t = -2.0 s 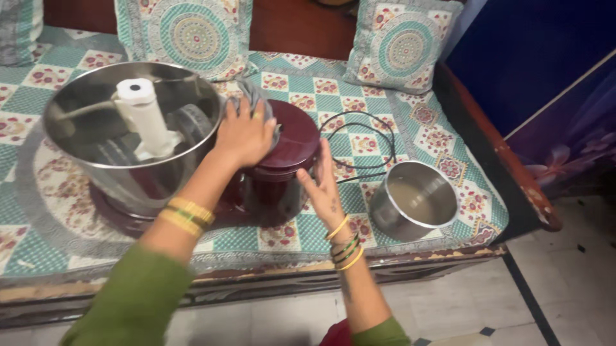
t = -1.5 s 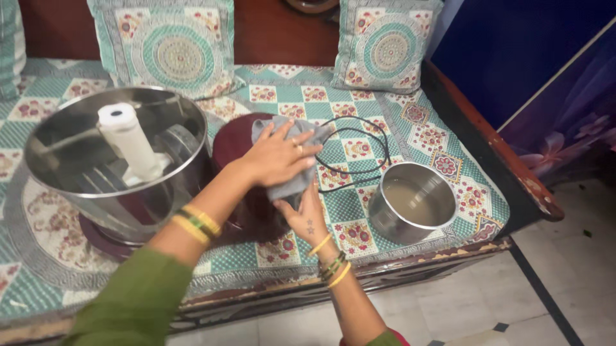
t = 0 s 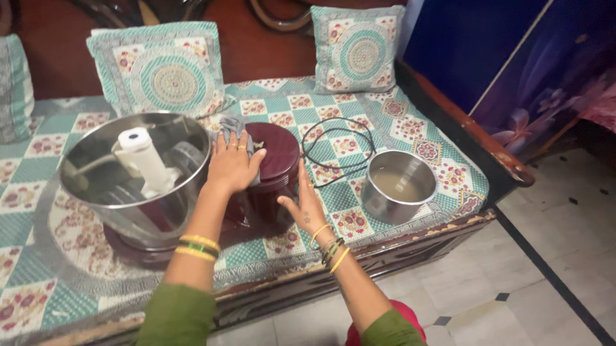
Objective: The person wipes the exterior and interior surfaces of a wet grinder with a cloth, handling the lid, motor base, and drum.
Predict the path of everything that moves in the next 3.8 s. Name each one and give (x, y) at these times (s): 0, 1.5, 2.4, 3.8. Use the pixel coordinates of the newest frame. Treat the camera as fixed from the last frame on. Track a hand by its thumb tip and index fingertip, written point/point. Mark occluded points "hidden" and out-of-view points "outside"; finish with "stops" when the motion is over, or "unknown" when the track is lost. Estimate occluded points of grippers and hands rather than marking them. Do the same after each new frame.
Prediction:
grey cloth: (234, 136) (242, 173) (252, 204) (218, 237)
left hand: (263, 152)/(242, 131) (266, 199)/(263, 178) (205, 232)/(209, 224) (173, 241)/(183, 237)
right hand: (278, 199)/(305, 160) (292, 187)/(300, 166) (225, 201)/(226, 177) (230, 237)/(219, 234)

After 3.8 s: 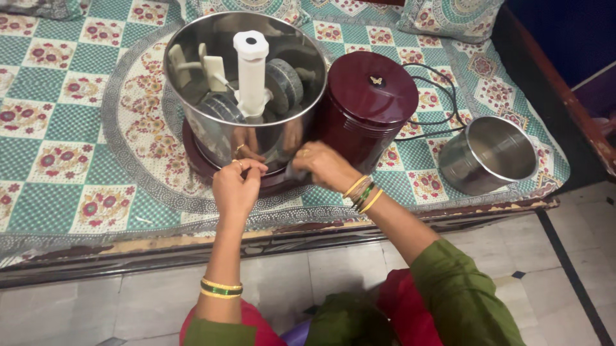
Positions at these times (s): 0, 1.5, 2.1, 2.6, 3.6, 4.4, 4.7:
grey cloth: (296, 171) (314, 159) (412, 109) (343, 145) (360, 158) (365, 166) (366, 169)
left hand: (255, 166)/(263, 164) (270, 169)/(277, 162) (329, 171)/(326, 138) (325, 151)/(317, 128) (327, 144)/(317, 125) (341, 149)/(316, 126) (340, 149)/(315, 127)
right hand: (309, 173)/(298, 168) (312, 171)/(312, 154) (390, 132)/(406, 116) (327, 180)/(334, 153) (333, 184)/(356, 160) (412, 111)/(401, 94) (345, 178)/(362, 164)

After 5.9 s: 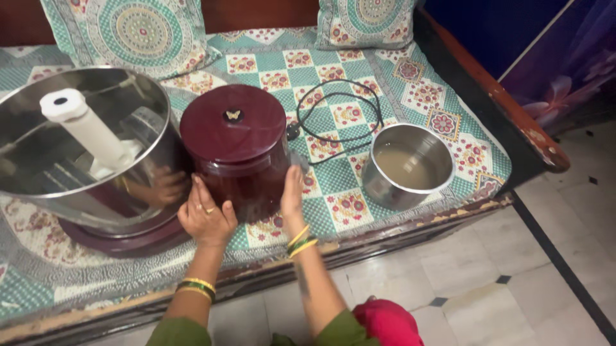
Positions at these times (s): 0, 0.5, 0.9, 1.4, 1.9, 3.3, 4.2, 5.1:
grey cloth: (297, 163) (287, 178) (276, 193) (245, 210) (280, 98) hidden (277, 92) (262, 117)
left hand: (228, 199)/(197, 178) (229, 198)/(199, 177) (230, 198)/(199, 178) (229, 198)/(198, 178) (231, 199)/(201, 179) (232, 195)/(200, 175) (209, 88)/(199, 64) (173, 82)/(176, 53)
right hand: (293, 169)/(296, 161) (302, 161)/(294, 159) (240, 215)/(266, 194) (232, 229)/(242, 212) (291, 93)/(276, 85) (277, 82)/(293, 93) (217, 103)/(217, 83) (223, 149)/(211, 126)

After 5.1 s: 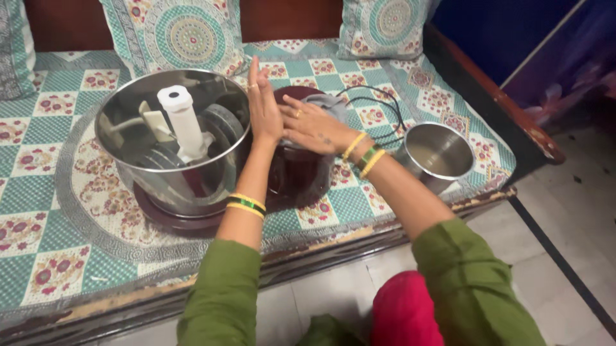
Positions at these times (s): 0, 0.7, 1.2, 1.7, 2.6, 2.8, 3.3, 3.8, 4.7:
grey cloth: (321, 111) (306, 98) (298, 91) (331, 165) (325, 180) (323, 184) (296, 186) (303, 181) (284, 185)
left hand: (260, 79)/(253, 57) (278, 81)/(264, 59) (280, 79)/(265, 61) (277, 83)/(270, 72) (279, 79)/(285, 94) (280, 78)/(285, 96) (282, 80)/(287, 99) (305, 88)/(289, 84) (305, 89)/(291, 88)
right hand: (288, 136)/(276, 118) (260, 92)/(268, 94) (292, 83)/(290, 90) (332, 168)/(338, 153) (335, 152)/(326, 148) (316, 178)/(331, 167) (273, 199)/(261, 182) (320, 194)/(313, 185) (280, 209)/(267, 193)

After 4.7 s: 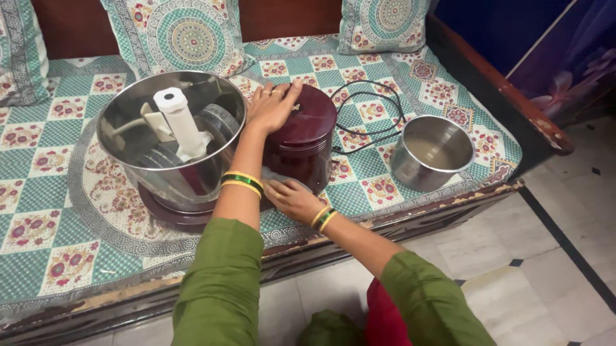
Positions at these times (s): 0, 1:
grey cloth: (282, 181) (294, 119)
left hand: (298, 84)/(287, 83) (265, 105)/(271, 82)
right hand: (278, 204)/(265, 189) (333, 124)/(338, 95)

